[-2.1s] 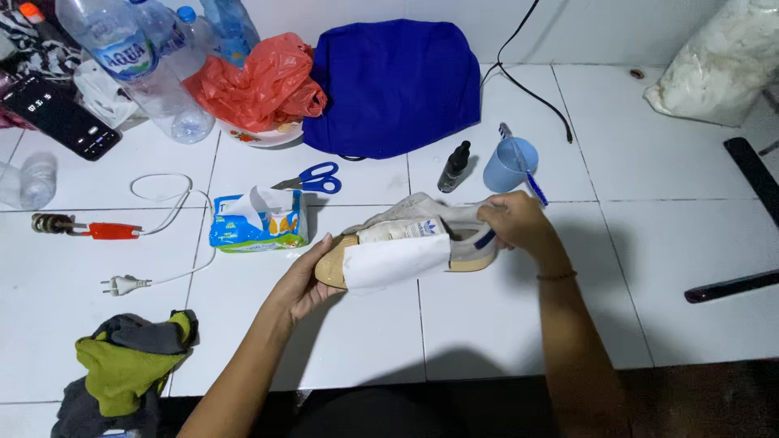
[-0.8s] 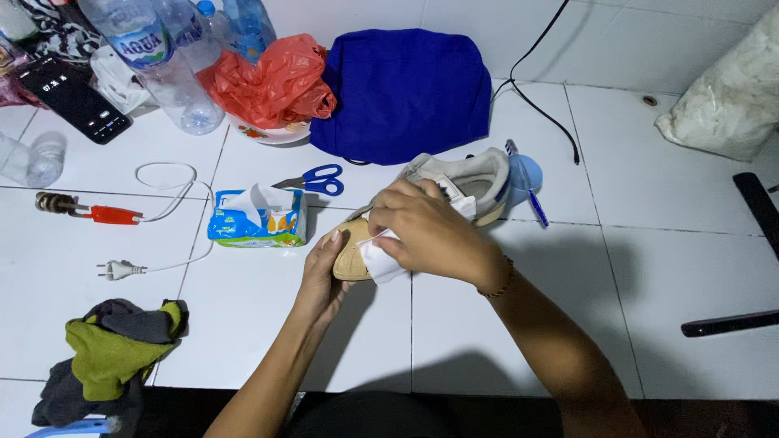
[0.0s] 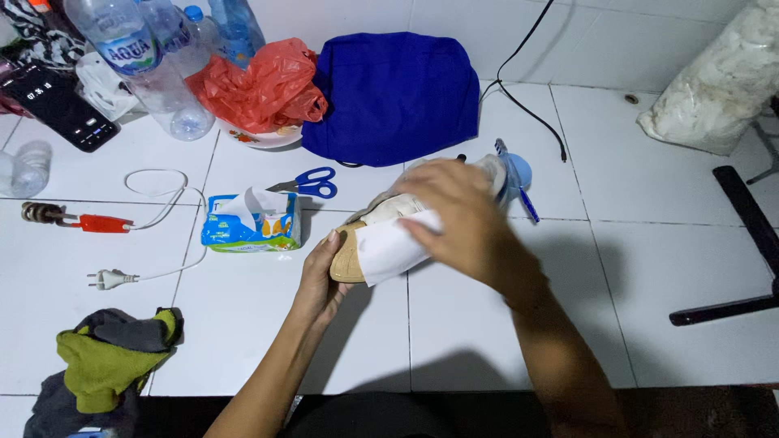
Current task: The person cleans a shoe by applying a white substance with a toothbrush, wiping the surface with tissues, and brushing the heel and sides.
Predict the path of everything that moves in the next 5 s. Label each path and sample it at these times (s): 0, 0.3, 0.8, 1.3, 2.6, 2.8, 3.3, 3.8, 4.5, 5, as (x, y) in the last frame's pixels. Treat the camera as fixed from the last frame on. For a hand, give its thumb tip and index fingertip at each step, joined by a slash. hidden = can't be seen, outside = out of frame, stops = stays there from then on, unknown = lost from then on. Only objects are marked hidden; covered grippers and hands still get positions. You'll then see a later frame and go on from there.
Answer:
white sneaker with blue stripes: (420, 213) (411, 209) (421, 205) (424, 207) (392, 204) (392, 208) (388, 203) (391, 204) (401, 202) (394, 204)
white tissue sheet: (397, 243) (404, 236) (401, 231) (405, 233) (386, 226) (391, 230) (397, 228) (393, 230) (402, 223) (395, 224)
clear and purple toothbrush: (517, 183) (517, 183) (517, 183) (517, 183) (532, 189) (553, 186) (415, 234) (419, 214) (456, 140) (426, 133)
left hand: (338, 234)/(355, 235) (329, 237)/(348, 238) (326, 235)/(353, 239) (328, 240)/(352, 241) (316, 236)/(333, 238) (322, 234)/(332, 236) (332, 232)/(321, 229) (321, 226)/(328, 227) (321, 230)/(344, 232) (313, 232)/(336, 235)
right hand: (407, 229)/(395, 197) (469, 229)/(480, 224) (457, 232)/(476, 224) (457, 237)/(479, 226) (535, 211)/(538, 210) (571, 204)/(567, 201) (468, 260)/(452, 250) (467, 244)/(456, 227) (463, 199)/(470, 175) (439, 181)/(442, 173)

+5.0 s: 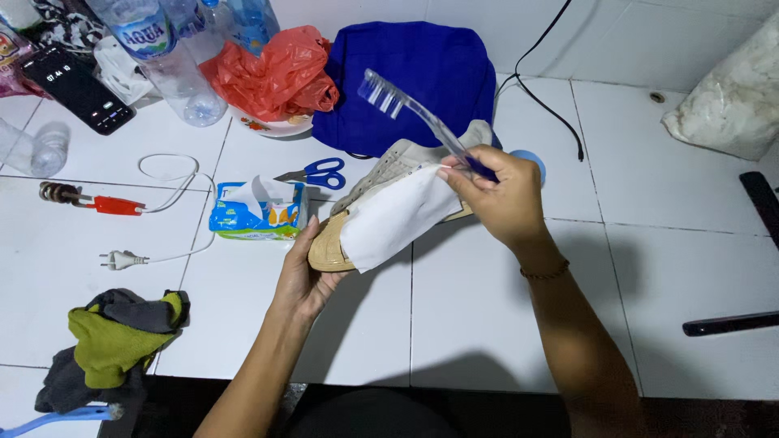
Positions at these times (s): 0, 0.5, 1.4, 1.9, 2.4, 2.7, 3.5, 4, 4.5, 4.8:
white tissue sheet: (398, 218) (395, 208) (381, 241) (380, 228) (395, 219) (402, 216) (412, 232) (410, 225) (405, 234) (403, 228)
clear and purple toothbrush: (432, 125) (438, 189) (326, 185) (338, 138) (377, 140) (392, 219) (429, 208) (457, 176) (464, 157) (479, 151)
left hand: (315, 223)/(340, 226) (310, 220)/(336, 225) (331, 221)/(331, 218) (325, 220)/(334, 221) (322, 218)/(331, 224) (320, 219)/(319, 212) (338, 238)/(325, 215) (326, 228)/(334, 217) (310, 228)/(334, 228) (311, 231)/(335, 230)
right hand: (444, 175)/(449, 167) (454, 248)/(448, 254) (371, 219)/(379, 223) (359, 204)/(360, 203) (381, 209)/(397, 181) (423, 246)/(434, 225) (458, 220)/(467, 220) (478, 194)/(468, 184) (467, 206)/(470, 197) (471, 200)/(484, 170)

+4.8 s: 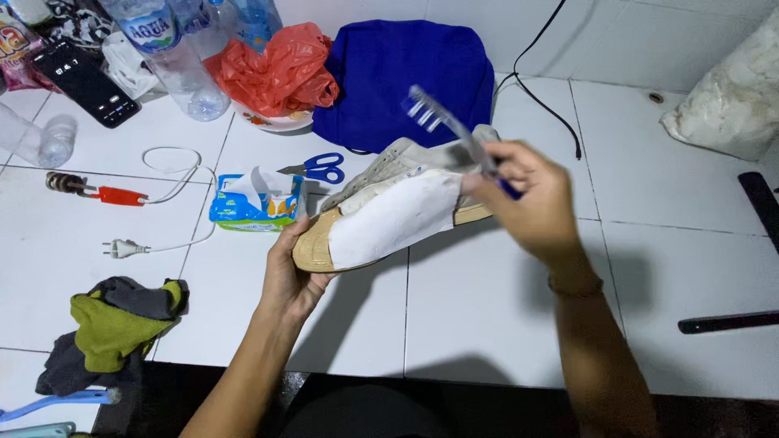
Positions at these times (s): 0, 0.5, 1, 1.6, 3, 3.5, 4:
white sneaker with blue stripes: (399, 197) (392, 208) (391, 207) (394, 201) (401, 197) (380, 201) (382, 203)
white tissue sheet: (396, 219) (407, 238) (406, 233) (407, 222) (396, 211) (375, 212) (382, 214)
clear and purple toothbrush: (465, 139) (529, 174) (523, 166) (410, 233) (397, 267) (542, 173) (567, 177)
left hand: (306, 220)/(330, 221) (327, 235)/(315, 221) (329, 238)/(315, 223) (328, 225)/(324, 228) (314, 220)/(337, 228) (298, 226)/(311, 225) (306, 229)/(317, 227)
right hand: (458, 188)/(471, 158) (541, 180)/(546, 188) (567, 183)/(555, 181) (440, 249)/(443, 241) (428, 276)/(431, 263) (559, 186)/(563, 190) (590, 188)/(595, 203)

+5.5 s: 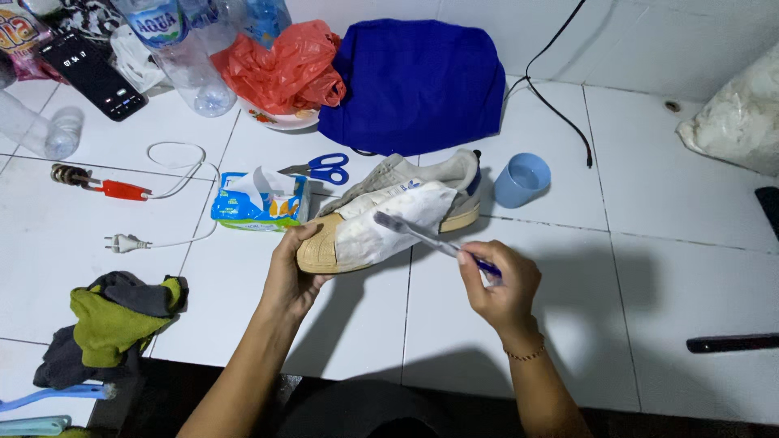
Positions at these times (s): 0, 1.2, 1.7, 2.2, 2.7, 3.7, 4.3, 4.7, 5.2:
clear and purple toothbrush: (436, 242) (416, 250) (426, 259) (418, 257) (575, 186) (444, 224) (454, 216) (456, 218) (440, 235)
right hand: (462, 257)/(465, 258) (440, 260)/(439, 263) (452, 268)/(449, 271) (447, 267)/(445, 271) (590, 212)/(588, 220) (458, 252)/(460, 247) (465, 244)/(468, 238) (461, 246)/(464, 240) (449, 270)/(452, 261)

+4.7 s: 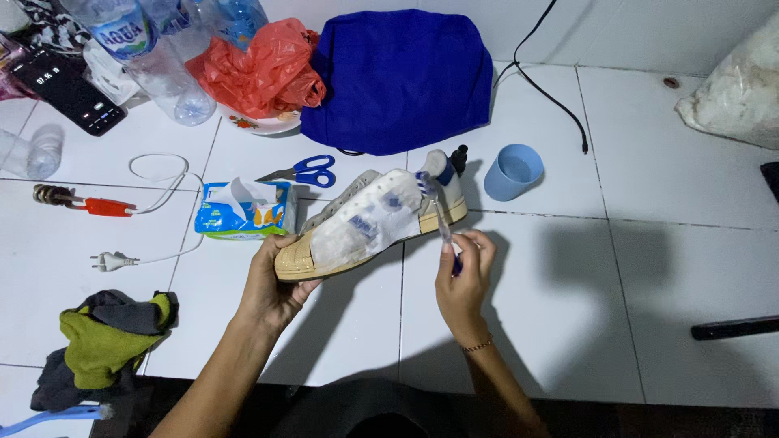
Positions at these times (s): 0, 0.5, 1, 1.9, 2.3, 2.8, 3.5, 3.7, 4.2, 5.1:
white sneaker with blue stripes: (375, 219) (378, 218) (380, 215) (382, 208) (382, 207) (378, 208) (381, 197) (383, 193) stops
white tissue sheet: (369, 220) (370, 219) (369, 218) (367, 213) (367, 212) (363, 211) (361, 203) (361, 197) stops
clear and purple toothbrush: (442, 219) (427, 237) (401, 255) (407, 270) (399, 285) (553, 184) (580, 167) (539, 213) (446, 236) (443, 230)
right hand: (448, 249)/(451, 242) (438, 272)/(441, 263) (412, 278)/(414, 268) (429, 289)/(428, 278) (419, 298)/(418, 286) (579, 206)/(570, 219) (603, 196)/(602, 186) (551, 245)/(546, 245) (465, 262)/(469, 252) (463, 259)/(464, 248)

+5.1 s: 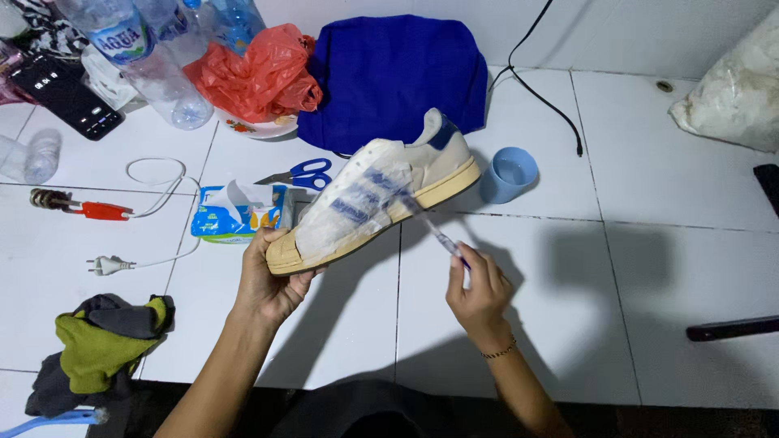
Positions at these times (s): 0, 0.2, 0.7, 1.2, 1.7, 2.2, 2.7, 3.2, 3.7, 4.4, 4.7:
white sneaker with blue stripes: (377, 195) (377, 194) (381, 194) (381, 196) (376, 197) (389, 231) (406, 255) (403, 264) (398, 264) (412, 255) (383, 254)
white tissue sheet: (357, 198) (356, 198) (358, 198) (356, 201) (352, 203) (355, 238) (370, 251) (364, 241) (372, 235) (379, 249) (360, 269)
clear and purple toothbrush: (437, 232) (435, 233) (413, 261) (415, 249) (425, 251) (541, 233) (500, 269) (473, 301) (450, 313) (494, 263) (480, 241)
left hand: (286, 239)/(306, 244) (284, 237)/(305, 243) (287, 239)/(307, 246) (287, 240)/(309, 245) (281, 231)/(306, 231) (284, 240)/(309, 241) (313, 213)/(338, 228) (312, 209)/(361, 231) (316, 210)/(342, 221) (320, 233)/(338, 237) (293, 271)/(304, 270)
right hand: (457, 261)/(458, 250) (454, 262)/(454, 253) (428, 290)/(424, 280) (433, 276)/(430, 266) (445, 282)/(444, 270) (557, 252)/(511, 268) (512, 294)/(465, 289) (430, 344)/(447, 309) (405, 354)/(430, 318) (475, 309)/(472, 287) (462, 281)/(467, 258)

